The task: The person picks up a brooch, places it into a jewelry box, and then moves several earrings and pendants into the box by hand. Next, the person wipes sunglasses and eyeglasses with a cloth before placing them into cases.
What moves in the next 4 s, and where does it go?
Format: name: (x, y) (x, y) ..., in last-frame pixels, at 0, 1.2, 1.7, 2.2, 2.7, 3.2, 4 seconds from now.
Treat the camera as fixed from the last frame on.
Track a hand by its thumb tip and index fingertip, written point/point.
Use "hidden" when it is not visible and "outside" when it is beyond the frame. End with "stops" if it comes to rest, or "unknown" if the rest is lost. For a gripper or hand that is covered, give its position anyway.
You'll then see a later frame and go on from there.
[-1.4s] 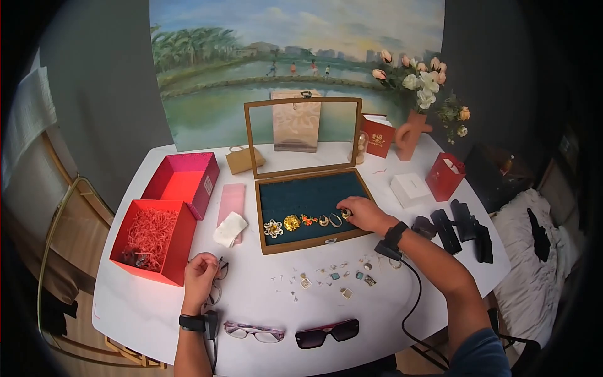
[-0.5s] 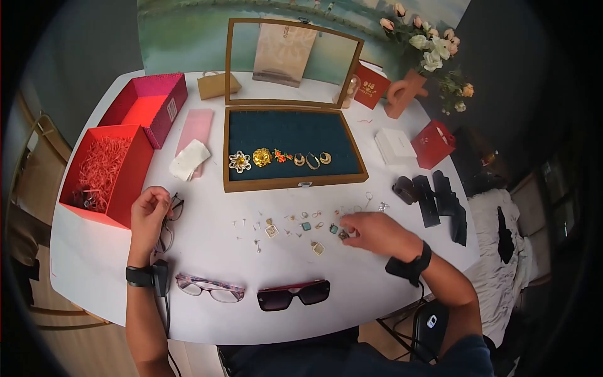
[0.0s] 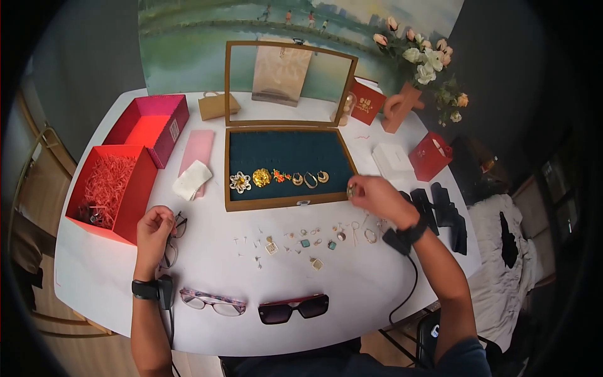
round jeweled brooch: (351, 191) (351, 176) stops
oval hoop earring: (370, 236) (370, 236) (364, 221) (340, 159) (342, 161) stops
right hand: (355, 199)/(353, 188) (372, 225)/(374, 218) (371, 226)/(371, 223) (342, 164)/(347, 163) (342, 167)/(342, 154) (352, 190)/(352, 179) (355, 229)/(359, 222)

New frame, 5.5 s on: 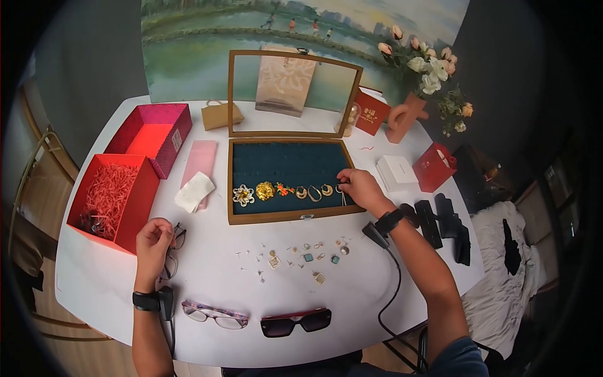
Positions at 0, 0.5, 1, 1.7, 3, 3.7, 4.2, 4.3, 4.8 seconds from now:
ring-and-bar drop earring: (369, 232) (369, 232) (369, 232) (369, 232) (373, 231) (349, 184) (354, 192) (353, 193) (343, 194)
right hand: (341, 187)/(341, 181) (338, 195)/(340, 187) (346, 189)/(351, 186) (379, 362)/(381, 335) (373, 229)/(374, 224) (359, 180)/(356, 178) (353, 184)/(349, 186) (350, 185)/(347, 188) (345, 190)/(347, 182)

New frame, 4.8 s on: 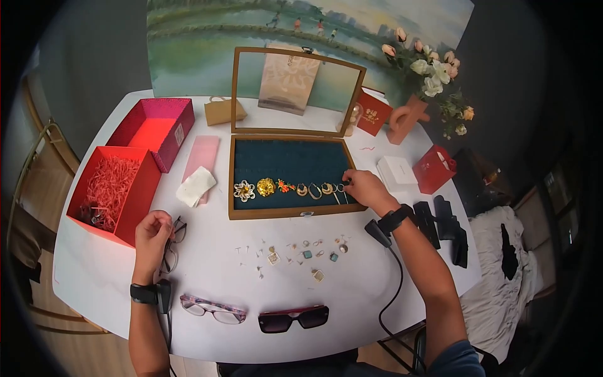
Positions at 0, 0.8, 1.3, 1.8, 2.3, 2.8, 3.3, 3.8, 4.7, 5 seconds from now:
silver flower earring: (383, 237) (383, 237) (385, 234) (354, 171) (330, 163) (329, 170) stops
left hand: (169, 222)/(170, 223) (170, 222)/(171, 222) (170, 222)/(171, 222) (170, 222)/(170, 223) (170, 222)/(172, 224) (170, 222)/(172, 223) (171, 223)/(172, 223) (170, 222)/(171, 222) (315, 262)/(321, 248) (345, 260)/(353, 249)
right hand: (345, 188)/(347, 181) (373, 209)/(373, 201) (387, 240)/(385, 232) (359, 180)/(355, 168) (333, 168)/(333, 160) (329, 175)/(326, 164) (331, 177)/(333, 168) (345, 234)/(343, 225) (345, 252)/(340, 254) (350, 248)/(342, 251)

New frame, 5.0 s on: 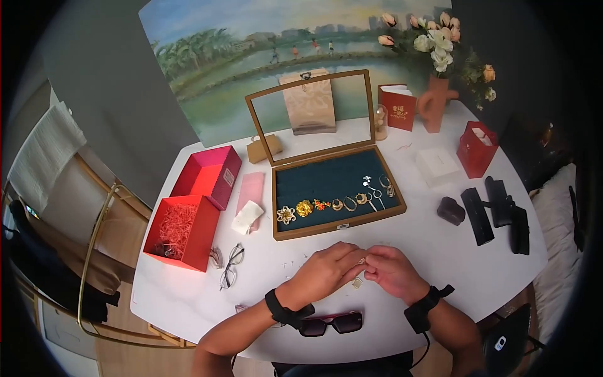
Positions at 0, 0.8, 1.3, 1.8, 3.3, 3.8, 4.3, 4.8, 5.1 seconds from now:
pearl stud earring: (363, 261) (288, 191) (291, 193) stops
tiny silver stud earring: (285, 264) (285, 264) (285, 264) (285, 264) (294, 257) (296, 187) (299, 192) stops
left hand: (360, 267)/(365, 256) (288, 194)/(287, 190) (289, 199)/(289, 195) (289, 197)/(289, 194) (291, 261)/(292, 257) (295, 193)/(294, 186) (292, 193)/(295, 189) (281, 268)/(284, 261) (283, 267)/(284, 262)
right hand: (369, 255)/(362, 259) (413, 212)/(409, 216) (410, 213)/(407, 218) (409, 214)/(406, 219) (406, 216)/(404, 221) stops

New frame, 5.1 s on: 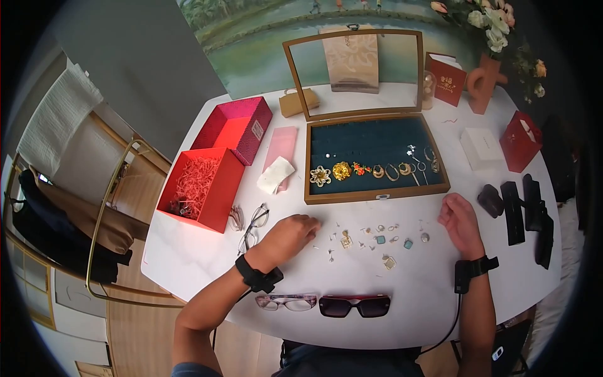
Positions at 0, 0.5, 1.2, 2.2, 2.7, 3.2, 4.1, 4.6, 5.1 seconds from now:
thin silver pin earring: hidden (321, 222) (409, 231) (417, 223) (344, 150) (342, 153) stops
left hand: (312, 236)/(313, 230) (313, 234)/(315, 228) (406, 231)/(413, 226) (407, 226)/(414, 218) (340, 151)/(341, 148) (337, 153)/(341, 152) (311, 251)/(318, 244) (314, 247)/(318, 244) (307, 246)/(313, 239)
right hand: (450, 199)/(447, 202) (450, 198)/(447, 202) (417, 236)/(413, 237) (421, 229)/(418, 232) (442, 205)/(440, 208) unknown

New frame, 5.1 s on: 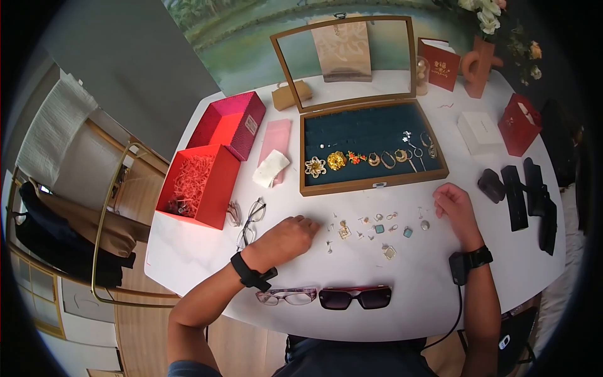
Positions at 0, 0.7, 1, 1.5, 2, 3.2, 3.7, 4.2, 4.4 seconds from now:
tiny stud earring: (316, 229) (307, 219) (320, 217) (409, 218) (415, 214) (346, 138) stops
small silver stud earring: (331, 227) (331, 227) (331, 227) (331, 227) (331, 227) (331, 227) (331, 227) (335, 224) (341, 182)
left hand: (304, 238)/(310, 230) (301, 229)/(308, 220) (316, 223)/(321, 216) (410, 221)/(415, 212) (415, 220)/(419, 213) (341, 139)/(342, 135) (335, 214)/(340, 209) (333, 227)/(337, 221) (335, 189)/(339, 183)
right hand: (437, 194)/(435, 198) (436, 195)/(435, 198) (435, 196)/(435, 198) (413, 226)/(411, 221) (419, 214)/(415, 219) (432, 192)/(430, 197) stops

